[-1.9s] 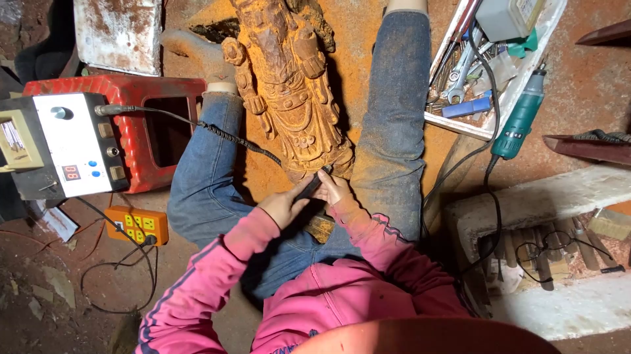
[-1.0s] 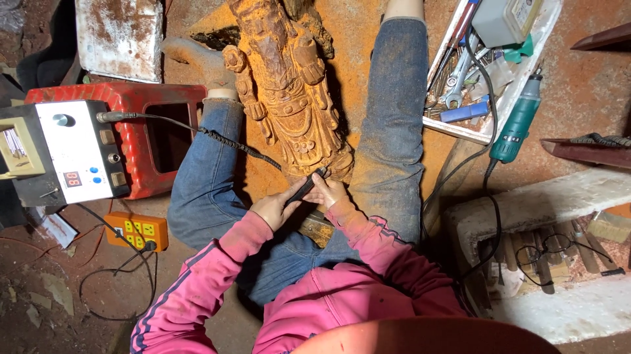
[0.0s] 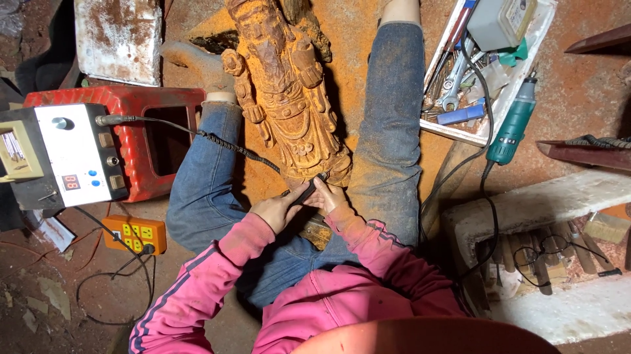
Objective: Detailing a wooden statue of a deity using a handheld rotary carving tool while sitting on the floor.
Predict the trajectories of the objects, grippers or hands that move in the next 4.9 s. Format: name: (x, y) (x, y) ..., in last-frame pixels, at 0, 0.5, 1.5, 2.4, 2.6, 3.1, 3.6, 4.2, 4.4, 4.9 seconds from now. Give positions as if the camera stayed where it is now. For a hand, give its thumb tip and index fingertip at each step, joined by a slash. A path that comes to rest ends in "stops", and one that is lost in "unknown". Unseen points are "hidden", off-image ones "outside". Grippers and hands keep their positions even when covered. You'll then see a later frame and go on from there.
black rotary carving handpiece: (306, 194) (309, 192) (313, 191) (314, 188) stops
left hand: (298, 209)/(305, 186) (303, 206)/(310, 183) (310, 205)/(316, 180) (311, 199)/(319, 176) (311, 200)/(319, 177) (310, 199)/(318, 177) (312, 197)/(320, 175) stops
right hand: (316, 178)/(313, 189) (318, 173)/(313, 185) (325, 172)/(325, 185) (327, 170)/(323, 184) (325, 168)/(320, 181) (327, 168)/(322, 181) (330, 170)/(326, 181) (326, 165)/(321, 176) stops

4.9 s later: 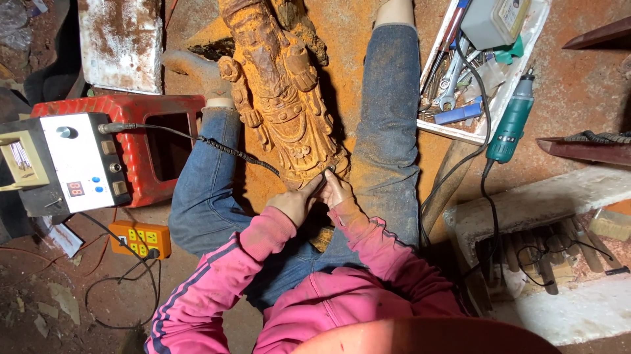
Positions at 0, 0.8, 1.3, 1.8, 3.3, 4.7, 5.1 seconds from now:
black rotary carving handpiece: (317, 189) (312, 195) (304, 196) (304, 197) (310, 190) (316, 201) (317, 199)
left hand: (313, 201)/(321, 177) (306, 209)/(312, 184) (294, 212)/(304, 187) (295, 211)/(306, 188) (304, 204)/(311, 180) (313, 218)/(313, 189) (314, 216)/(315, 188)
right hand: (327, 170)/(324, 179) (323, 175)/(318, 188) (315, 180)/(311, 190) (317, 180)/(313, 192) (321, 167)/(309, 182) (324, 177)/(319, 190) (327, 175)/(322, 188)

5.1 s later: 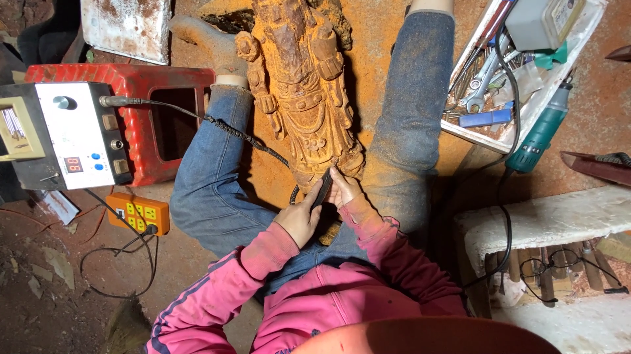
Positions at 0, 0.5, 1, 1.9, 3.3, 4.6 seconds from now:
black rotary carving handpiece: (321, 192) (323, 191) (325, 196) (383, 200) (402, 190) (400, 189)
left hand: (319, 210)/(321, 181) (322, 212)/(322, 183) (324, 217)/(323, 187) (397, 205)/(401, 204) (416, 196)/(421, 197) (418, 192)/(422, 192)
right hand: (334, 167)/(326, 179) (330, 167)/(325, 180) (330, 170)/(327, 185) (353, 168)/(360, 180) (372, 153)/(371, 175) (366, 159)/(369, 181)

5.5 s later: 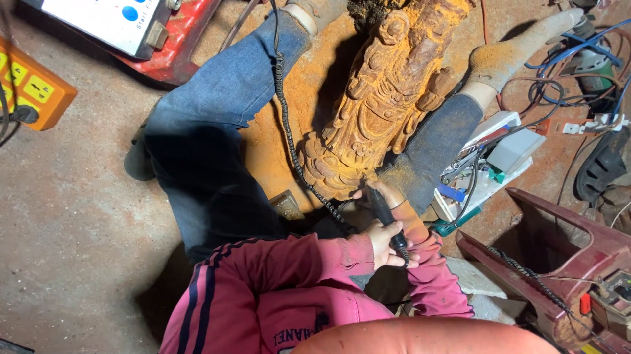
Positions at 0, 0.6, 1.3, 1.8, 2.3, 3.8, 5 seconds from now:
black rotary carving handpiece: (385, 216) (385, 218) (386, 214) (389, 218) (375, 219) (370, 216) (300, 201)
left hand: (399, 222)/(394, 224) (399, 224)/(396, 226) (400, 216)/(397, 220) (404, 220)/(402, 226) (388, 227)/(383, 227) (380, 224)/(374, 223) (295, 217)/(288, 213)
right hand: (376, 169)/(358, 191) (361, 178)/(361, 196) (364, 177)/(358, 194) (364, 184)/(361, 201) (356, 178)/(351, 197) (365, 172)/(347, 186) (313, 181)/(302, 188)

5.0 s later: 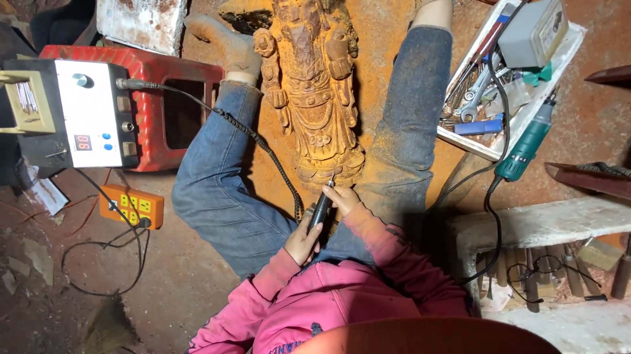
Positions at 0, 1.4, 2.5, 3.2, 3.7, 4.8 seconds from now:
black rotary carving handpiece: (320, 209) (327, 200) (337, 198) (338, 192) (311, 190) (313, 227)
left hand: (318, 226)/(318, 225) (325, 215)/(323, 217) (335, 207)/(334, 216) (336, 201)/(338, 209) (305, 203)/(304, 210) (319, 245)/(311, 239)
right hand: (322, 187)/(320, 198) (335, 176)/(333, 192) (340, 170)/(332, 187) (346, 166)/(339, 182) (321, 169)/(316, 178) (314, 203)/(319, 211)

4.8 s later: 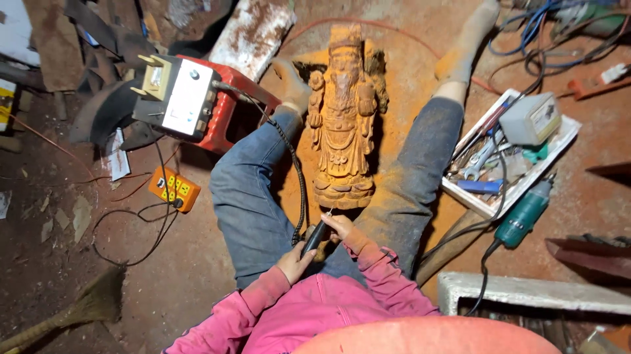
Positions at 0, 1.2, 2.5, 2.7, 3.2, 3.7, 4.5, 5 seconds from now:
black rotary carving handpiece: (315, 237) (311, 146) (309, 152) (308, 149) stops
left hand: (315, 251)/(311, 249) (298, 156)/(311, 138) (298, 158)/(312, 142) (294, 154)/(308, 140) stops
right hand: (324, 216)/(326, 226) (325, 131)/(317, 141) (328, 145)/(316, 150) stops

